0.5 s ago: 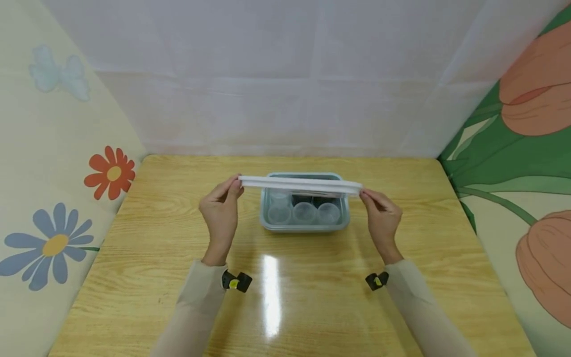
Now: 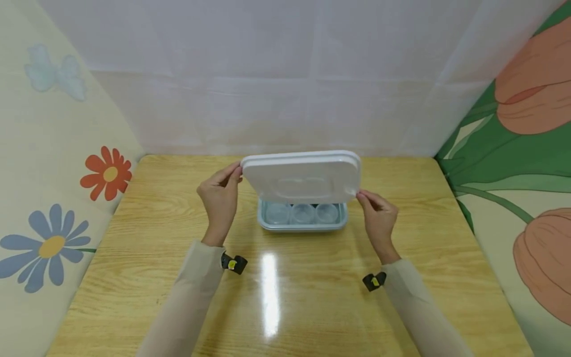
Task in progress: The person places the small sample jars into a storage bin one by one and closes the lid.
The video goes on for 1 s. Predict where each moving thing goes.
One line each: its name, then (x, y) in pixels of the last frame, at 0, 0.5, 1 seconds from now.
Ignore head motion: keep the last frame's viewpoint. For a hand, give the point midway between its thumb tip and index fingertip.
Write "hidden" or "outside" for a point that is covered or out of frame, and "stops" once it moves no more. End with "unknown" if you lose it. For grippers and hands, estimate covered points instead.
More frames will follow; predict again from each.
right hand: (349, 192) (348, 196) (343, 203)

